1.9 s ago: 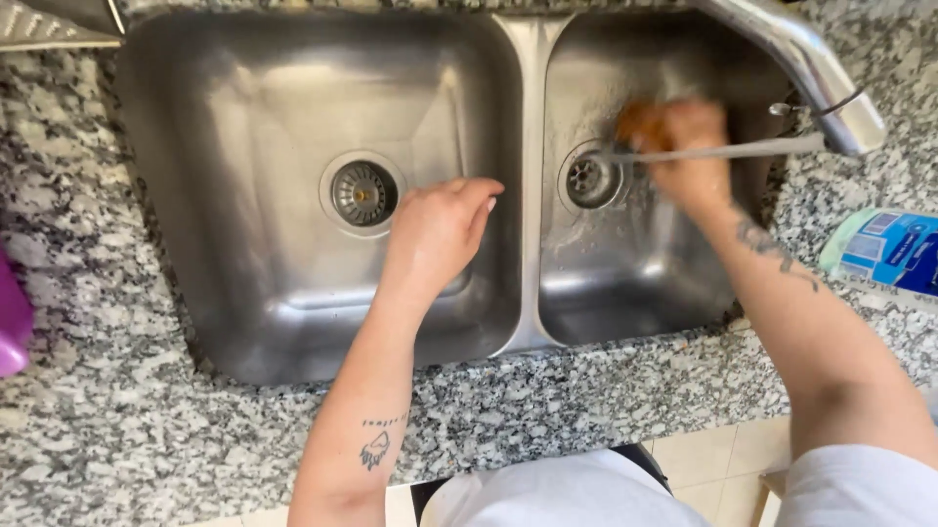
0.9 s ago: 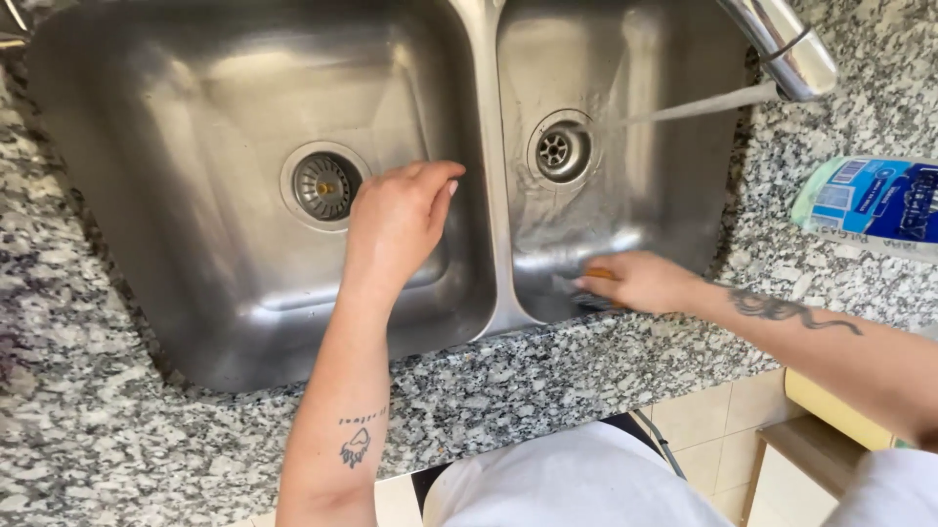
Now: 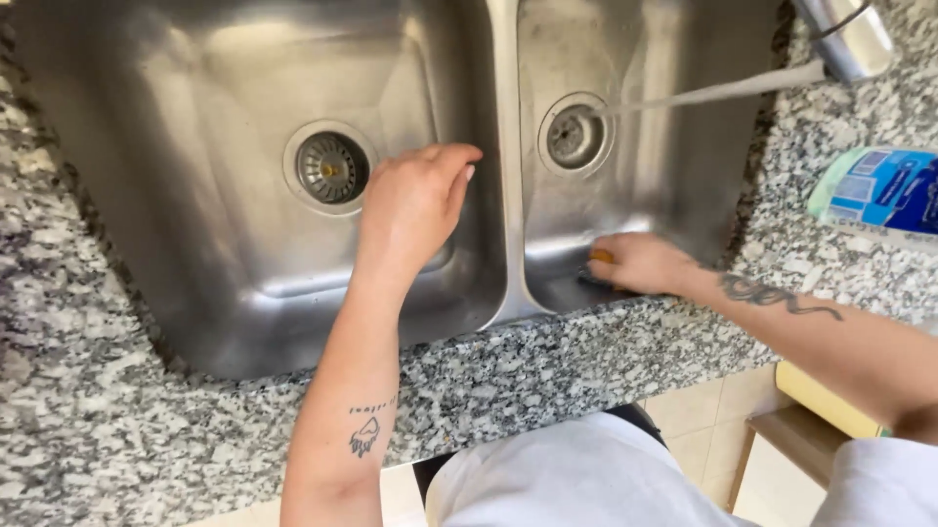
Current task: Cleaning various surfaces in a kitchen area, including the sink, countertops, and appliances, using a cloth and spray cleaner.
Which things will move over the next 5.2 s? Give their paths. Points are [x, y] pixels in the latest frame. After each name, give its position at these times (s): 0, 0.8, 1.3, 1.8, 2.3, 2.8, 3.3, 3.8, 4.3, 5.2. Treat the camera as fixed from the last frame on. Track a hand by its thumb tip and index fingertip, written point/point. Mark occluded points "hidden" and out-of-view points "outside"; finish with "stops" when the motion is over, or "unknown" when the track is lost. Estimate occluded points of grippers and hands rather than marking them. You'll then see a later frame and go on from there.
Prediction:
orange cloth: [601, 258] [618, 120] [627, 126] [636, 131] [538, 231] [529, 50] [549, 127] [570, 205] [590, 284] [794, 88]
left hand: [468, 173]/[475, 159] [466, 174]/[475, 161] [470, 169]/[479, 154] [463, 173]/[472, 159] [461, 170]/[471, 158] [460, 177]/[470, 165] [466, 195]/[476, 180] [492, 198]/[499, 187] [613, 355]/[601, 351] outside/[776, 6]
right hand: [584, 268]/[588, 262] [610, 162]/[622, 130] [526, 275]/[528, 283] [636, 136]/[656, 121] [564, 241]/[541, 224] [521, 85]/[527, 58] unknown

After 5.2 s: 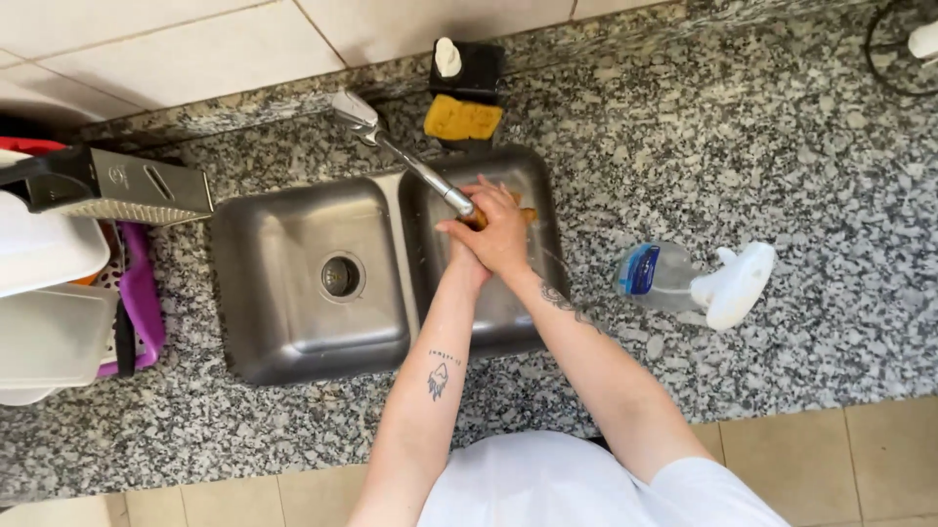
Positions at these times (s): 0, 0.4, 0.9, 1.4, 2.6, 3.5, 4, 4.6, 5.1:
orange cloth: [498, 218] [488, 230] [477, 243] [478, 237] [492, 257] [477, 304] [480, 265] [468, 255] [472, 237]
left hand: [463, 180]/[493, 183] [487, 182]/[489, 186] [475, 213]/[471, 219] [495, 325]/[500, 301] [479, 225]/[487, 236] [455, 319]/[444, 267] [480, 255]/[471, 229] [484, 223]/[471, 228] [445, 231]/[450, 219]
right hand: [442, 226]/[465, 214] [470, 207]/[471, 204] [484, 216]/[494, 213] [472, 209]/[486, 216] [491, 224]/[497, 212] [477, 269]/[476, 258] [496, 230]/[490, 238] [460, 242]/[470, 207] [485, 205]/[482, 217]

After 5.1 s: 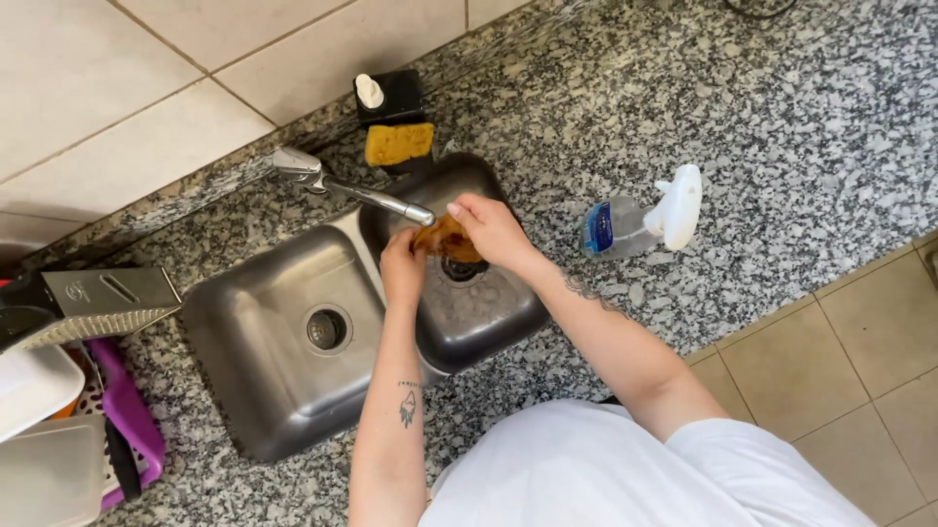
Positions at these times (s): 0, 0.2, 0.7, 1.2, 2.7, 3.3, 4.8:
orange cloth: [447, 240] [458, 236] [443, 260] [451, 246] [442, 245] [448, 250] [515, 366]
left hand: [420, 244]/[421, 232] [424, 242]/[424, 225] [424, 247]/[428, 228] [461, 232]/[449, 223] [443, 250]/[438, 224] [448, 308]/[453, 278] [482, 351]/[485, 334]
right hand: [450, 205]/[451, 218] [479, 184]/[470, 197] [445, 236]/[450, 232] [469, 222]/[450, 210] [469, 261]/[464, 217] [430, 248]/[428, 256] [478, 380]/[477, 361]

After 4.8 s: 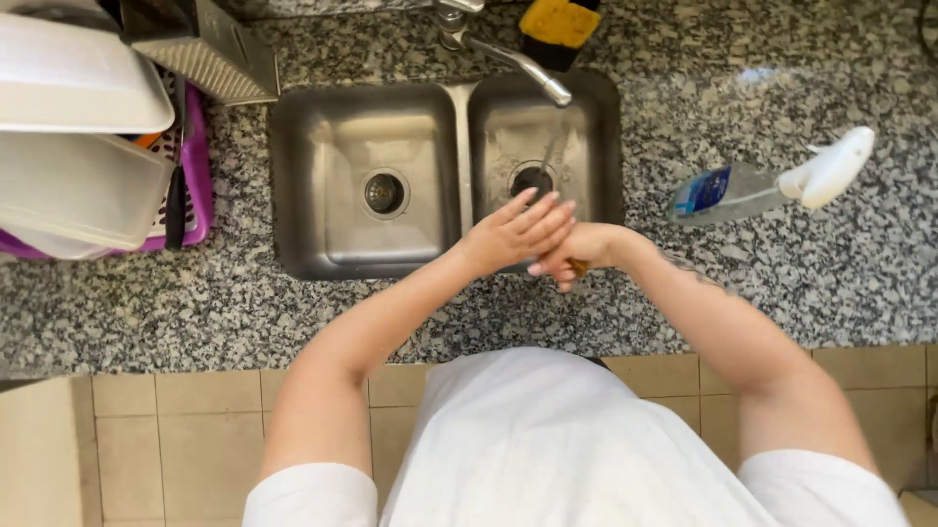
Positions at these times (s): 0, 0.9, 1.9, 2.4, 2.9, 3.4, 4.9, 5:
orange cloth: [576, 266] [492, 182] [397, 162] [535, 168] [466, 108] outside outside outside
round metal sink strainer: hidden hidden [554, 198] [541, 192] [531, 184] stops
left hand: [557, 235]/[572, 216] [473, 202]/[464, 192] [409, 181]/[388, 158] [540, 185]/[521, 174] [495, 120]/[465, 113] [552, 15]/[525, 8] [543, 18]/outside [531, 5]/outside
right hand: [531, 269]/[533, 256] [503, 204]/[501, 163] [564, 203]/[555, 193] [549, 197]/[554, 193] [551, 189]/[550, 192] [550, 185]/[548, 189] [585, 10]/outside outside

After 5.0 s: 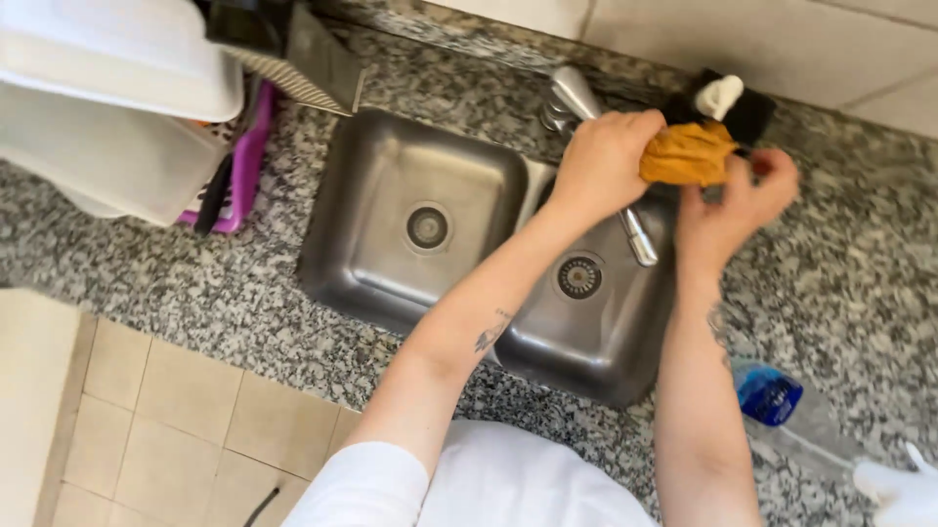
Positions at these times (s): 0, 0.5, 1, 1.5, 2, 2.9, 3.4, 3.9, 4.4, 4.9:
orange cloth: [686, 154] [433, 279] [419, 277] [411, 271] [540, 319] [526, 371] [592, 447] [614, 456] [584, 429] outside
black soap dispenser caddy with yellow sponge: [725, 120] [713, 153] [541, 95] [410, 50] [414, 66] stops
left hand: [648, 159]/[648, 144] [438, 293]/[429, 272] [408, 271]/[414, 267] [395, 271]/[407, 264] [527, 250]/[531, 206] [510, 360]/[511, 328] [426, 231]/[427, 218] [439, 236]/[430, 214] [527, 371]/[530, 353] outside
right hand: [700, 171]/[732, 166] [713, 154]/[780, 104] unknown

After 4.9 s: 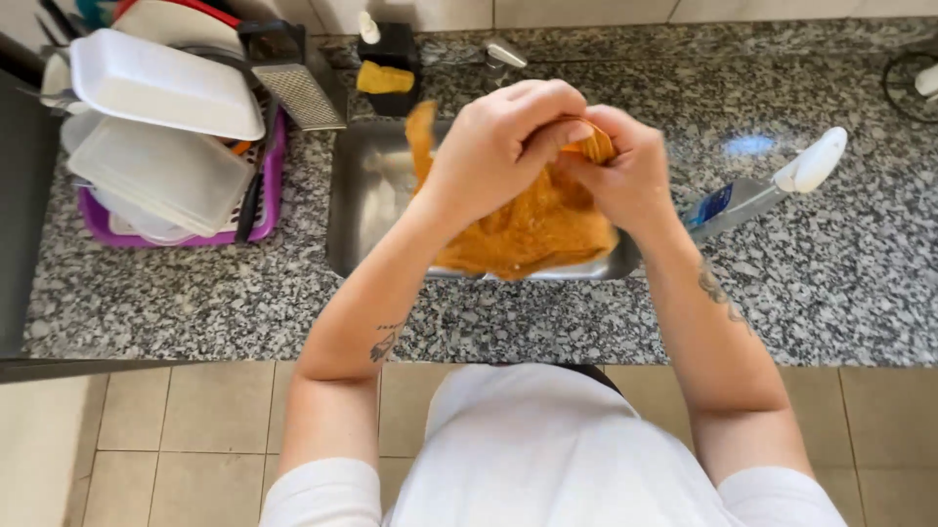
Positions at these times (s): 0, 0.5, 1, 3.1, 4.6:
orange cloth: [513, 217] [636, 234] outside [844, 143] [870, 133]
clear spray bottle with blue label: [755, 193] [755, 193] [755, 193] [755, 193] [668, 291]
left hand: [585, 138]/[575, 126] [465, 236]/[464, 228] [748, 480]/[759, 464] [783, 217]/[716, 171] [699, 288]/[679, 264]
right hand: [563, 150]/[564, 125] [871, 163]/[873, 156] [836, 522]/[821, 476] [802, 131]/[803, 105] [862, 134]/[810, 116]

